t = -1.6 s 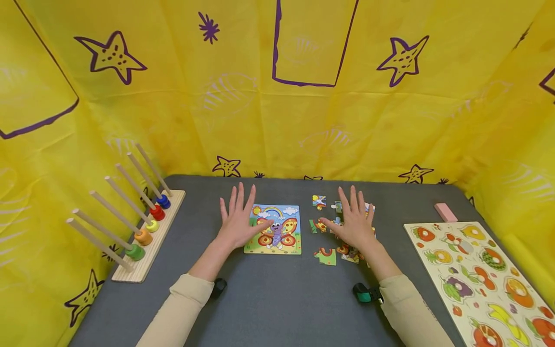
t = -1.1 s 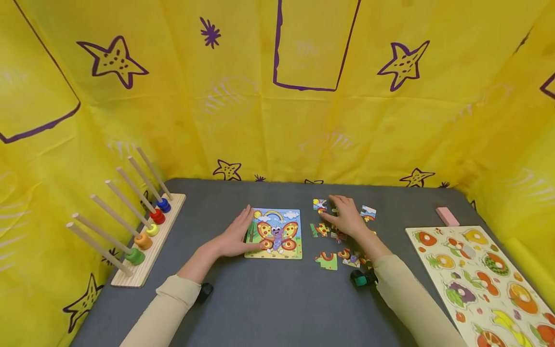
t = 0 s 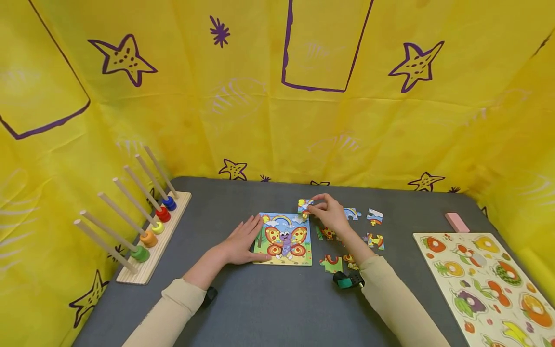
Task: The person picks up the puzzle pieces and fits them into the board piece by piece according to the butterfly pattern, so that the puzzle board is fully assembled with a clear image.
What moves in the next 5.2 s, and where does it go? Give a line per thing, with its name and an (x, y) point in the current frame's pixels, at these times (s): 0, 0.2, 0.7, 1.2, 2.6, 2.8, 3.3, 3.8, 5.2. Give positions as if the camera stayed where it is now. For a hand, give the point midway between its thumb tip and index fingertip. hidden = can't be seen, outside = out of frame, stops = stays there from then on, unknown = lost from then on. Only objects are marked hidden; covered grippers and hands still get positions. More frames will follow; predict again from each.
sun corner puzzle piece: (305, 207) (287, 213) (271, 220) stops
rainbow puzzle piece: (351, 213) (351, 213) (351, 213) (351, 213) (351, 213) (351, 213) (350, 213) (348, 211) (282, 222)
right hand: (308, 205) (289, 212) (273, 220) (271, 225) (309, 209) (330, 207) (349, 213) (351, 208) (284, 218)

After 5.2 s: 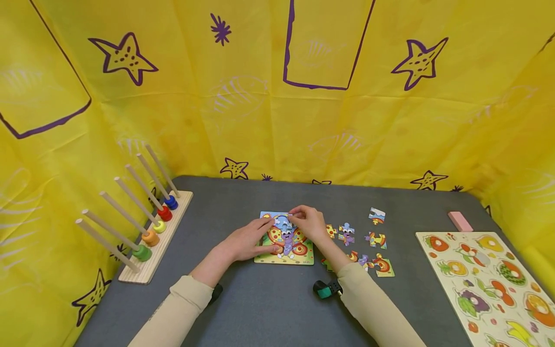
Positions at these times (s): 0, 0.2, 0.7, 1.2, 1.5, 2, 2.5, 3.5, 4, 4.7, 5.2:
cloud corner puzzle piece: (377, 215) (377, 215) (377, 215) (377, 215) (377, 215) (377, 215) (376, 214) (373, 212) (320, 216) (300, 219) (300, 220)
left hand: (273, 236) (274, 237) (275, 237) (277, 235) (280, 234) (286, 238) stops
right hand: (286, 217) (285, 218) (286, 218) (286, 220) (286, 220) (308, 210) (356, 207) (376, 210) (323, 211) (302, 216) (302, 219)

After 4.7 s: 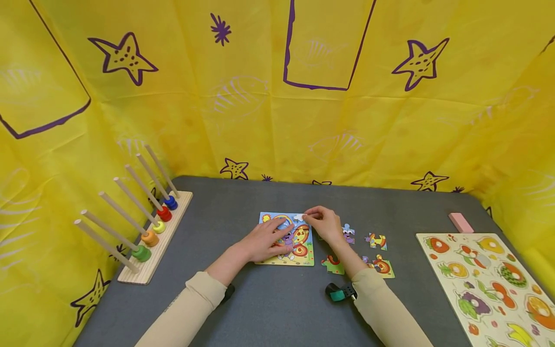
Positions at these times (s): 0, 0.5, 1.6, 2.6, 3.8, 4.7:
tree and wing puzzle piece: hidden hidden hidden hidden (328, 231) (292, 233)
left hand: (290, 239) (290, 241) (289, 240) (288, 235) (258, 250) (258, 248)
right hand: (302, 216) (302, 219) (301, 219) (298, 224) (329, 232) (289, 230)

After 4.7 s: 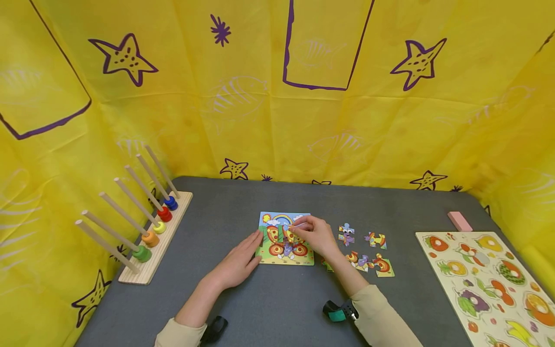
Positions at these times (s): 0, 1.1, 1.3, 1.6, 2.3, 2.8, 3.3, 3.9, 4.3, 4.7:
tree and wing puzzle piece: (292, 232) (269, 232) stops
butterfly face puzzle piece: (347, 233) (347, 233) (347, 233) (347, 233) (347, 233) (347, 233) (347, 232) (347, 231) (338, 229) (299, 233)
right hand: (289, 229) (272, 231) (272, 231) (272, 231) (270, 239) (278, 236) (328, 231) (347, 235) (339, 226) (301, 230)

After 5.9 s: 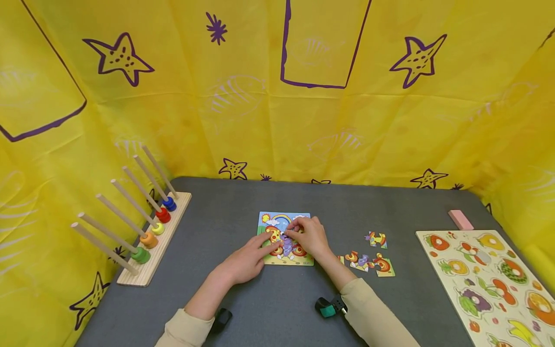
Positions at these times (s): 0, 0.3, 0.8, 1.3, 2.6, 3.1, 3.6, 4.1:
yellow wing puzzle piece: (376, 239) (376, 239) (376, 239) (376, 239) (373, 237) (337, 234) (303, 234) (301, 234)
left hand: (270, 253) (270, 252) (279, 248) stops
right hand: (284, 233) (283, 233) (285, 233) (312, 227) (378, 235) (342, 230) (306, 231) (302, 233)

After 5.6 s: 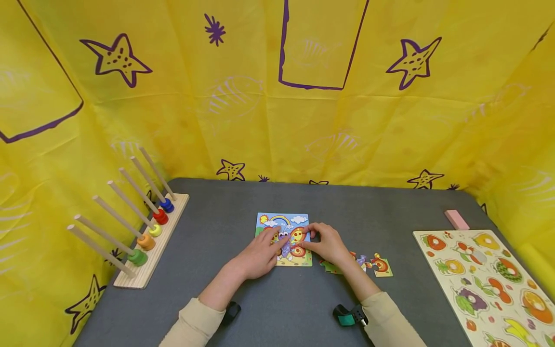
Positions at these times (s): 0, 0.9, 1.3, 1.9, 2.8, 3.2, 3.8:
green corner puzzle piece: (330, 267) (332, 264) (331, 261) (299, 257) (267, 252) stops
left hand: (281, 248) (256, 275) (256, 277) unknown
right hand: (299, 241) (335, 267) (330, 265) (295, 253) (266, 249) stops

